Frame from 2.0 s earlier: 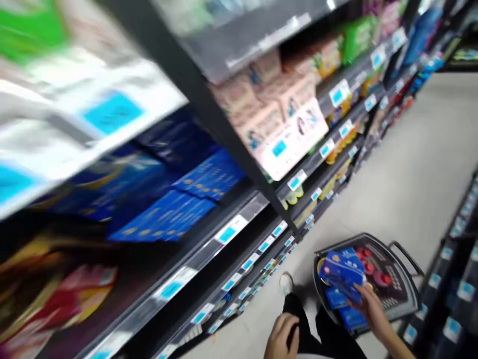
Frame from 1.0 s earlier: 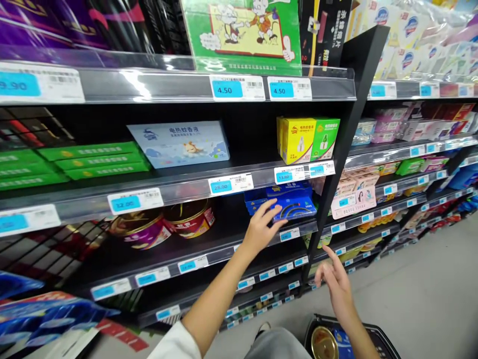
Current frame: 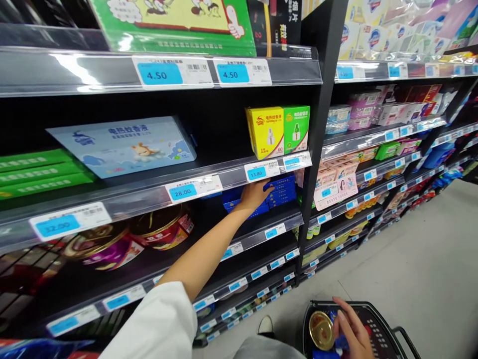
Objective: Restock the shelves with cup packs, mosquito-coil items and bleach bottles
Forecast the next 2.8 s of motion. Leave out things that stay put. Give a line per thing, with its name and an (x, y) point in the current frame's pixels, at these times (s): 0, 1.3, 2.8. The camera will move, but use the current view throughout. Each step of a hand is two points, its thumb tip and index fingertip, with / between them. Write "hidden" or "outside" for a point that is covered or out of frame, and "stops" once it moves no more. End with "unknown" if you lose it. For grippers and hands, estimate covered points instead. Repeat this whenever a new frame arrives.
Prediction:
flat blue mosquito-coil box: (250, 195) (244, 195) (242, 189)
left hand: (272, 187)/(271, 180) (271, 187)/(269, 182) (289, 219)/(287, 214)
right hand: (340, 311)/(332, 299) (332, 334)/(322, 333) (337, 342)/(332, 339)

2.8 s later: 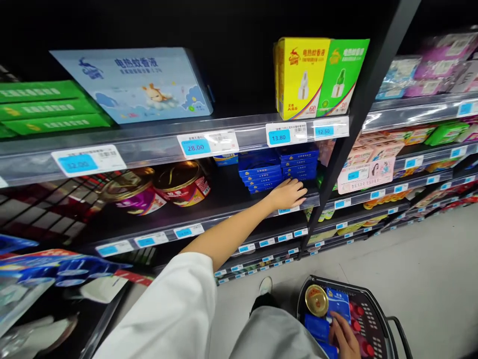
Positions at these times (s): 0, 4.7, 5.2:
flat blue mosquito-coil box: (338, 303) (364, 278) (351, 227)
left hand: (305, 198)/(303, 193) (304, 202)/(303, 199) (314, 243)/(323, 218)
right hand: (334, 319)/(328, 314) (368, 286)/(366, 292) (340, 228)/(342, 234)

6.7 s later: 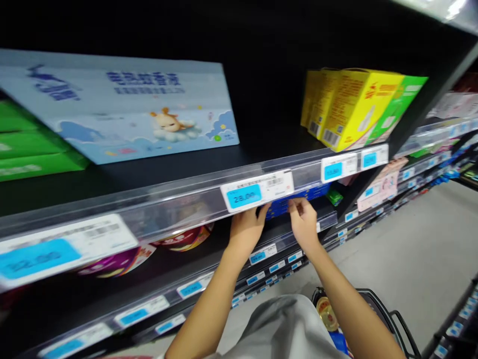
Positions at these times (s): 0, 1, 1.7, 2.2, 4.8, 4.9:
flat blue mosquito-coil box: (280, 206) (274, 201) (279, 194) (282, 187) hidden hidden
left hand: (268, 202)/(268, 194) (267, 196)/(265, 185) (268, 196)/(263, 180) (276, 216)/(266, 196) unknown
right hand: (290, 198)/(288, 205) (277, 206)/(280, 182) (277, 210)/(281, 183) (294, 245)/(290, 225) unknown

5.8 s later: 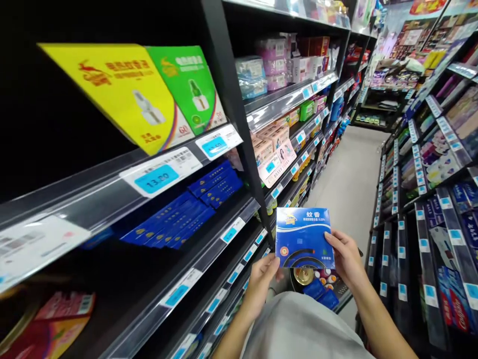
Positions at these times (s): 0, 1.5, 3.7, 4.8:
flat blue mosquito-coil box: (305, 237) (219, 204) hidden (203, 172)
left hand: (280, 256)/(286, 260) (195, 236)/(212, 243) (190, 237)/(201, 234) (244, 243)/(249, 243)
right hand: (324, 233)/(319, 233) (238, 234)/(217, 227) (200, 168)/(208, 166) (231, 218)/(228, 211)

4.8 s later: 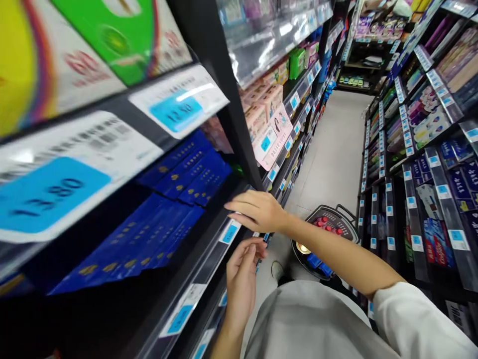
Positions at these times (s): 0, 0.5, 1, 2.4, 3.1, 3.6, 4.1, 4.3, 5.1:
purple mosquito-coil tub with gold lid: (302, 247) (302, 247) (302, 247) (303, 237) (323, 234) (323, 284) outside outside hidden
left hand: (255, 243)/(259, 240) (305, 236)/(301, 240) (308, 275)/(306, 283) (283, 286)/(281, 296) (318, 241)/(311, 238) (286, 263)/(317, 278) unknown
right hand: (230, 215)/(224, 207) (336, 238)/(335, 240) (325, 260)/(325, 260) (303, 249)/(303, 231) (325, 246)/(333, 221) (343, 325)/(336, 251) outside/(340, 299) outside/(300, 328) unknown

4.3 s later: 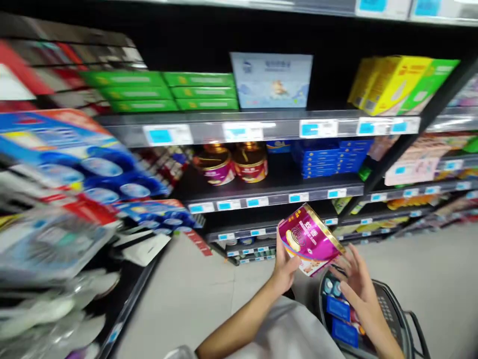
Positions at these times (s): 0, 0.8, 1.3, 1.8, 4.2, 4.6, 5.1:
purple mosquito-coil tub with gold lid: (308, 240) (227, 180) (212, 160) (203, 162) (208, 167) (213, 168) (211, 170)
left hand: (297, 257)/(289, 223) (226, 201)/(193, 180) (213, 173)/(186, 148) (208, 160)/(191, 146) (217, 169)/(192, 151) stops
right hand: (342, 277)/(349, 246) (233, 194)/(259, 170) (206, 162)/(229, 139) (205, 156)/(212, 146) (219, 163)/(230, 144) (238, 168)/(250, 155) (238, 168)/(252, 151)

